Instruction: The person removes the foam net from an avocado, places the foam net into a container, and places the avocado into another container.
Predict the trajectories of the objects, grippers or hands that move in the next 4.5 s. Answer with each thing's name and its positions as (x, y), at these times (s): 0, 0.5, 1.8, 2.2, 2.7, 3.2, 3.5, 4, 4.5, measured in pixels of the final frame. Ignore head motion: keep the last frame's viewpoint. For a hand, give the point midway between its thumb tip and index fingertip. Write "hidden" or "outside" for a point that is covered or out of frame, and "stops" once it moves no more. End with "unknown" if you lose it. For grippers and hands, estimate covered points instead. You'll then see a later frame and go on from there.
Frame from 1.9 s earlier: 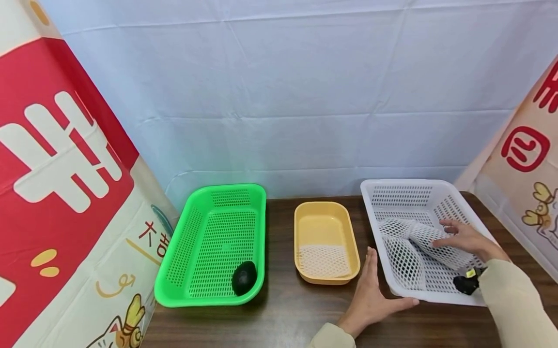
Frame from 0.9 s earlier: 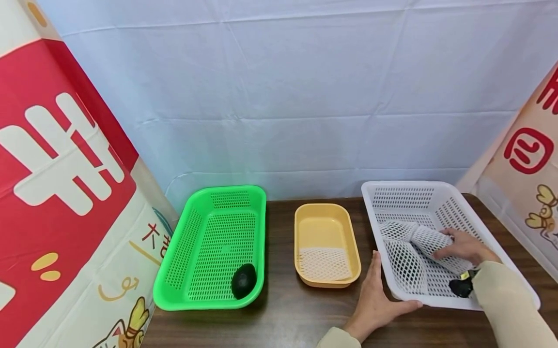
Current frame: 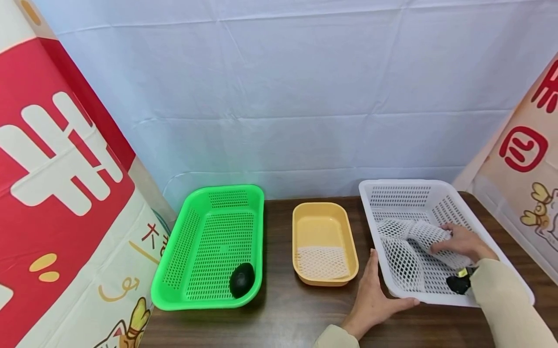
dark green avocado: (432, 239) (437, 236) (445, 236) (442, 237) (432, 240) (416, 247) (410, 255) (398, 267) (391, 271)
white foam net sleeve: (436, 242) (440, 238) (446, 237) (442, 237) (432, 240) (417, 247) (412, 256) (400, 267) (394, 271)
right hand: (441, 239) (447, 235) (452, 238) (446, 239) (436, 242) (421, 246) (413, 257) (402, 268) (397, 271)

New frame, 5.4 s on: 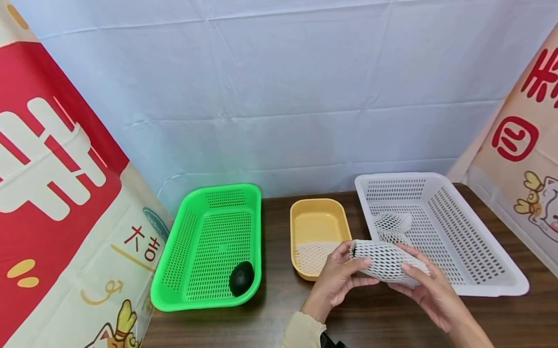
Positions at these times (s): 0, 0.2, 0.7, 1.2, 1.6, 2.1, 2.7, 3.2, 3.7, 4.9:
dark green avocado: (383, 262) (379, 261) (370, 258) (355, 264) (344, 273) (332, 288) (321, 316) (316, 333) stops
white foam net sleeve: (386, 262) (384, 261) (373, 258) (357, 264) (347, 273) (336, 287) (325, 316) (319, 332) stops
left hand: (372, 251) (368, 248) (356, 248) (344, 254) (332, 266) (321, 282) (311, 311) (305, 331) stops
right hand: (406, 254) (401, 255) (389, 252) (373, 257) (361, 266) (349, 278) (335, 305) (328, 325) (330, 331) (325, 325)

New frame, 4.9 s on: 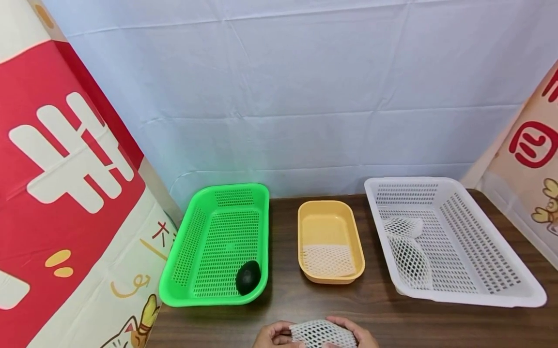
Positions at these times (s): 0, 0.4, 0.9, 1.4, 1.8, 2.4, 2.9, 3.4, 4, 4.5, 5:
white foam net sleeve: (322, 335) (321, 335) (321, 333) (322, 333) (323, 334) (322, 333) (324, 331) (325, 331) (334, 330) (336, 330) (342, 329)
left hand: (308, 334) (300, 323) (297, 330) (299, 328) (302, 332) (303, 336) (306, 336) (305, 334) (307, 328) (310, 329) (305, 328)
right hand: (331, 328) (331, 326) (331, 325) (333, 325) (333, 327) (334, 327) (345, 327) (348, 329) (361, 323) (355, 324) (364, 318)

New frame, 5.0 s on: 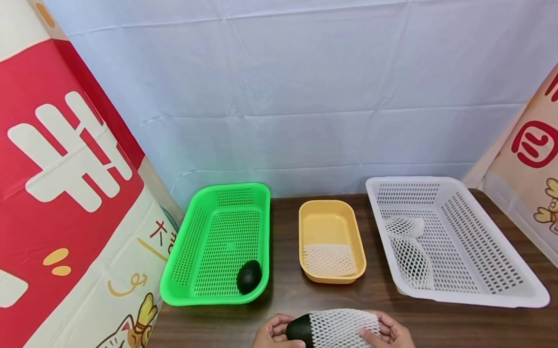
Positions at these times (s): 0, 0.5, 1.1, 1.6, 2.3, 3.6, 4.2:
dark green avocado: (311, 330) (295, 325) (248, 270) (225, 253) (220, 257) (226, 271) (223, 271)
white foam net sleeve: (343, 329) (353, 315) (342, 269) (331, 248) (323, 240) (323, 247) (322, 247)
left hand: (306, 328) (291, 323) (248, 271) (227, 256) (223, 256) (228, 273) (228, 269)
right hand: (365, 318) (384, 298) (374, 267) (354, 246) (342, 237) (337, 248) (336, 247)

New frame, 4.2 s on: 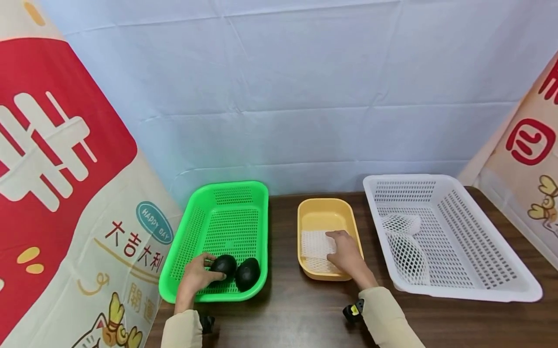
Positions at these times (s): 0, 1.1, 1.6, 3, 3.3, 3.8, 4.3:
left hand: (227, 267) (232, 245) (251, 240) (305, 250) (315, 254) (327, 258) (344, 264)
right hand: (333, 244) (341, 242) (348, 239) (378, 234) (386, 235) (400, 238) (411, 240)

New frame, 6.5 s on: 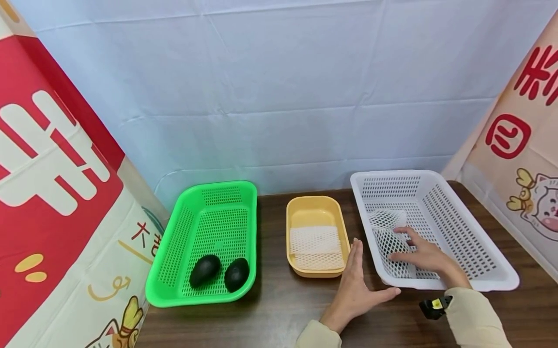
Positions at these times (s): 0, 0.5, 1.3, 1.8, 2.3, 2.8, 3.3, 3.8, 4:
avocado wrapped in white foam net: (394, 251) (393, 248) (393, 249) (392, 249) (392, 248) (394, 247) (399, 245) (403, 242) (405, 240)
left hand: (383, 263) (388, 260) (392, 260) (392, 260) (391, 260) (389, 256) (383, 249) (382, 244) (381, 244)
right hand: (397, 243) (398, 243) (402, 250) (402, 251) (403, 250) (406, 246) (409, 242) (415, 240) (416, 238)

